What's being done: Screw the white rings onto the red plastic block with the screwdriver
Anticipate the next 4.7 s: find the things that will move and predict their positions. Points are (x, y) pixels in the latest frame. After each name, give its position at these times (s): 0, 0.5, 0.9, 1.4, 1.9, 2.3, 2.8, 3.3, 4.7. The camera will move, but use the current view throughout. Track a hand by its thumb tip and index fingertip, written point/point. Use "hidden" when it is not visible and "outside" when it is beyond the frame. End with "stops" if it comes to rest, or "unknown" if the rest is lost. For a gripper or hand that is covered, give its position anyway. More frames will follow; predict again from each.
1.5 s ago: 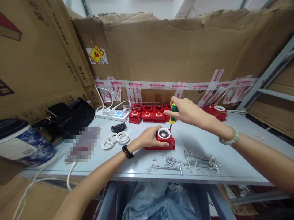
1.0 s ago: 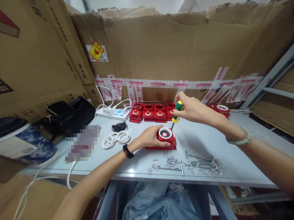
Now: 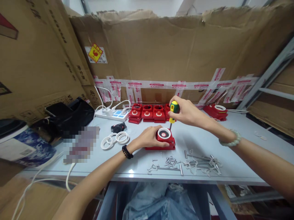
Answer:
green and yellow screwdriver: (173, 114) (175, 113) (175, 113) (175, 114) (186, 117) (187, 131) (180, 131) (181, 129) (192, 131)
right hand: (171, 113)/(172, 107) (172, 111)/(175, 104) (172, 112)/(175, 104) (172, 113)/(173, 102) (178, 110)/(175, 107) (172, 134)/(170, 131) (172, 132)/(171, 132) (174, 130)/(169, 130) (172, 118)/(180, 126)

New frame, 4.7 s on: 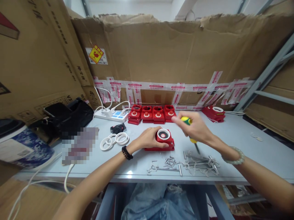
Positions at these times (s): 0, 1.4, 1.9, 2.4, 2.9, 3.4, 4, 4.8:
green and yellow screwdriver: (191, 132) (176, 125) (178, 125) (180, 126) (177, 125) stops
right hand: (172, 119)/(180, 127) (170, 113)/(179, 118) (172, 115)/(182, 118) (173, 118)/(184, 118) (173, 116)/(182, 117) (174, 122)/(176, 120) (171, 120)/(176, 119) (176, 120)/(173, 117)

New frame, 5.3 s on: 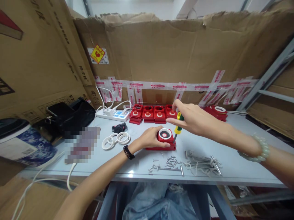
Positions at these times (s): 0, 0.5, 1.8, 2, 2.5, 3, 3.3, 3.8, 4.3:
green and yellow screwdriver: (179, 126) (180, 126) (181, 127) (181, 124) (179, 137) (181, 137) (187, 129) (191, 126) (182, 128)
red plastic block with white ring: (161, 141) (162, 141) (161, 141) (161, 141) (160, 141) (162, 142) (162, 142) (156, 134) (164, 136)
left hand: (169, 145)/(165, 135) (170, 146)/(164, 135) (170, 146)/(165, 135) (170, 146)/(166, 136) (169, 145)/(167, 128) (174, 162)/(171, 157) (168, 158)/(168, 148) (158, 137)/(159, 124) (164, 131)/(163, 125)
right hand: (174, 119)/(175, 113) (178, 120)/(175, 115) (177, 120)/(177, 115) (179, 118)/(177, 110) (177, 130)/(173, 122) (179, 129)/(175, 120) (185, 122)/(182, 113) (189, 119)/(187, 110) (181, 119)/(178, 113)

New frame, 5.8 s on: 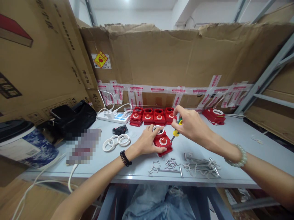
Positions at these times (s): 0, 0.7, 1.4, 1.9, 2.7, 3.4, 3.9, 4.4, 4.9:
right hand: (176, 120)/(175, 118) (177, 119)/(183, 122) (177, 128)/(179, 122) (172, 119)/(178, 122) (172, 125)/(171, 124) (175, 122)/(172, 119) (172, 121)/(174, 119) (174, 119)/(171, 114) (174, 122)/(172, 115)

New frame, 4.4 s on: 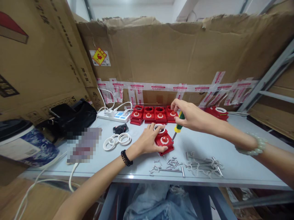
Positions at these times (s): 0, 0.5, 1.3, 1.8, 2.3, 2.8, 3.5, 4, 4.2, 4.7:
green and yellow screwdriver: (179, 125) (178, 125) (176, 124) (174, 123) (186, 130) (190, 148) (185, 145) (176, 129) stops
left hand: (166, 149)/(166, 128) (166, 149)/(166, 128) (166, 149)/(165, 128) (166, 149)/(166, 127) (166, 149)/(166, 128) (166, 149)/(165, 128) (167, 155)/(166, 127) (171, 155)/(165, 127) stops
right hand: (177, 117)/(174, 113) (176, 120)/(174, 114) (176, 122)/(174, 115) (170, 119)/(172, 112) (175, 119)/(176, 118) (171, 139)/(175, 141) (166, 130)/(173, 136) (170, 114)/(175, 120) (170, 114)/(175, 120) (169, 117)/(174, 122)

